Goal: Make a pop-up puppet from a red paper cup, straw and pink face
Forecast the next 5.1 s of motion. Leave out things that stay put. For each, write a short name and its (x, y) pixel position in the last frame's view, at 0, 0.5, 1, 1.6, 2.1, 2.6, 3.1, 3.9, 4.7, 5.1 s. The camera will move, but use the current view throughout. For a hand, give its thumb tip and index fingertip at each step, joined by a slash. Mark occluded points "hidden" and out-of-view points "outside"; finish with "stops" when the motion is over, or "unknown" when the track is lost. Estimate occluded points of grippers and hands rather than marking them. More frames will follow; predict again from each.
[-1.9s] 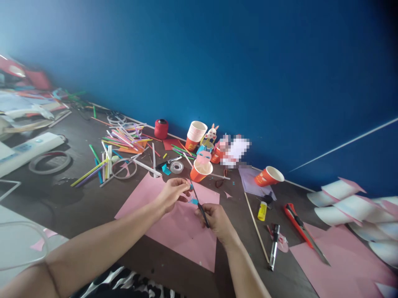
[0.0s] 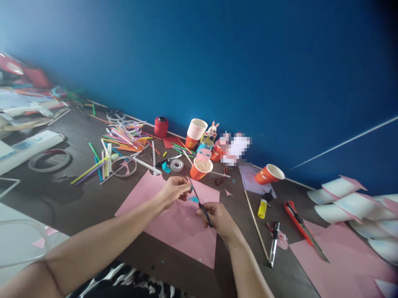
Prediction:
black-handled scissors: (201, 204) (200, 205) (200, 205) (200, 204) (211, 194) (210, 196) (210, 197) (200, 201) stops
small blue paper cutout: (191, 188) (190, 189) (191, 189) (190, 189) (199, 197) (199, 200) (200, 203) (193, 187) stops
left hand: (191, 187)/(191, 189) (190, 188)/(190, 190) (190, 189)/(190, 191) (191, 188)/(189, 190) (199, 195)/(195, 197) (198, 190)/(198, 198) (197, 204)/(197, 205) (193, 186)/(189, 187) stops
right hand: (196, 211)/(203, 221) (196, 213)/(203, 220) (196, 213)/(204, 221) (197, 211)/(203, 219) (201, 203)/(201, 201) (200, 203)/(202, 206) (200, 205)/(202, 208) (196, 208)/(198, 215) stops

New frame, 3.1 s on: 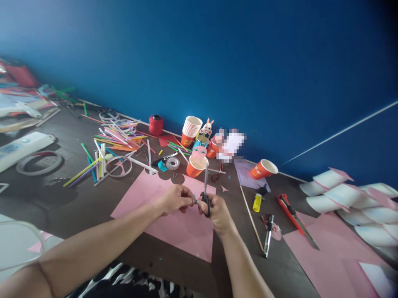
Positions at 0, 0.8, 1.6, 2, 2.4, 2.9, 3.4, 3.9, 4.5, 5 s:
black-handled scissors: (206, 194) (196, 198) (195, 198) (195, 199) (195, 199) (196, 199) (206, 191) (208, 192) (201, 197) (195, 203)
small blue paper cutout: (196, 200) (189, 185) (189, 184) (189, 184) (189, 184) (188, 184) (194, 193) (197, 199) (196, 201) (194, 197)
left hand: (193, 201)/(194, 202) (189, 183)/(185, 185) (188, 183)/(184, 184) (188, 183)/(184, 185) (189, 183)/(183, 184) (188, 183)/(183, 184) (194, 191)/(190, 193) (196, 198)/(194, 199) (191, 203)/(195, 203) (188, 209)/(194, 211)
right hand: (197, 202)/(198, 205) (192, 205)/(195, 211) (193, 203)/(191, 211) (193, 204)/(192, 212) (192, 205)/(193, 212) (191, 206)/(193, 212) (195, 199)/(197, 198) (197, 199)/(199, 203) (197, 205)/(199, 210) (196, 209)/(200, 214)

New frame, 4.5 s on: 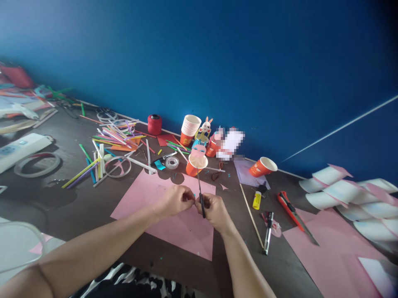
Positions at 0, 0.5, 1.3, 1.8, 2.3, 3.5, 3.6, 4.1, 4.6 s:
black-handled scissors: (201, 196) (195, 202) (191, 198) (188, 195) (188, 196) (188, 195) (188, 195) (188, 195) (191, 196)
small blue paper cutout: (195, 200) (194, 196) (185, 177) stops
left hand: (191, 202)/(195, 202) (188, 208)/(194, 210) (184, 177)/(184, 178) stops
right hand: (197, 204)/(199, 209) (196, 208)/(200, 213) (185, 202)/(184, 209) (182, 200)/(183, 210) (181, 201)/(184, 209) (181, 198)/(184, 208) (181, 198)/(184, 209) (182, 198)/(185, 210) (188, 198)/(184, 205)

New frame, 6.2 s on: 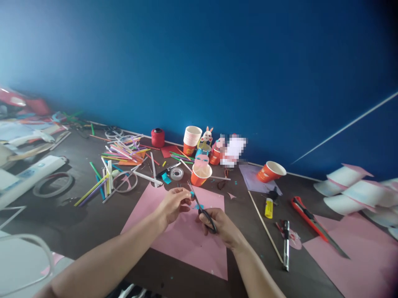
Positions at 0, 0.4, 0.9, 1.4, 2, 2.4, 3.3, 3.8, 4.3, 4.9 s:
black-handled scissors: (201, 209) (202, 209) (208, 213) (210, 217) (211, 218) (212, 218) (245, 218) (241, 216) stops
small blue paper cutout: (192, 194) (192, 194) (194, 196) (194, 200) (194, 201) (194, 202) (193, 196) (194, 198) (197, 202) (196, 204)
left hand: (192, 194)/(190, 196) (192, 194)/(189, 196) (195, 198)/(191, 199) (193, 202)/(192, 202) (193, 203)/(192, 203) (194, 202)/(192, 203) (194, 197)/(192, 196) (195, 197)/(193, 198) (198, 203)/(196, 203) (198, 203)/(196, 205)
right hand: (198, 214)/(198, 223) (198, 214)/(198, 224) (205, 220)/(211, 230) (208, 226)/(217, 233) (208, 227)/(216, 233) (208, 225)/(218, 233) (252, 232)/(257, 231) (228, 224)/(226, 217) (201, 202)/(199, 207) (201, 203)/(198, 207)

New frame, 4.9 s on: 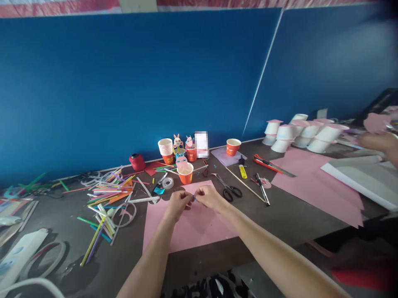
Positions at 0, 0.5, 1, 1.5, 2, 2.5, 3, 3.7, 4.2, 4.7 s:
small blue paper cutout: (193, 198) (187, 191) (192, 192) hidden hidden hidden hidden hidden (198, 201) (200, 202)
left hand: (194, 195)/(194, 199) (187, 189)/(187, 192) (192, 192)/(192, 195) (196, 198)/(197, 200) (197, 207)/(199, 207) (197, 207)/(198, 208) (198, 205)/(198, 205) (195, 205)/(198, 204) (194, 204)/(197, 202) (196, 207)/(199, 208)
right hand: (197, 196)/(196, 200) (193, 200)/(192, 198) (197, 192)/(196, 192) (200, 198)/(199, 200) (205, 205)/(203, 206) (206, 204)/(203, 205) (205, 203)/(204, 205) (202, 201)/(202, 203) stops

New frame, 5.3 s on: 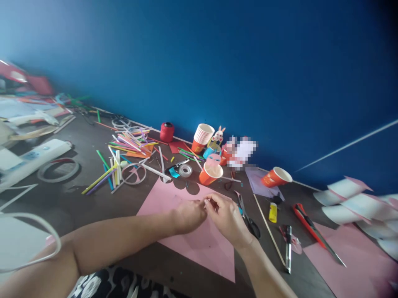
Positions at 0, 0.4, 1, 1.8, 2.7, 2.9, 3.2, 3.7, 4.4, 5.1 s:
white marker pen: (156, 172) (153, 170) (196, 183) (224, 209) (236, 212) (231, 212) (239, 216) (265, 210) (229, 206) (227, 205)
right hand: (208, 200)/(203, 199) (164, 179)/(164, 178) (209, 185)/(208, 184) (217, 205)/(214, 210) (229, 204)/(224, 214) (221, 204)/(220, 216) (229, 206)/(226, 218) (261, 200)/(253, 210) (221, 200)/(220, 208) (217, 201)/(216, 206)

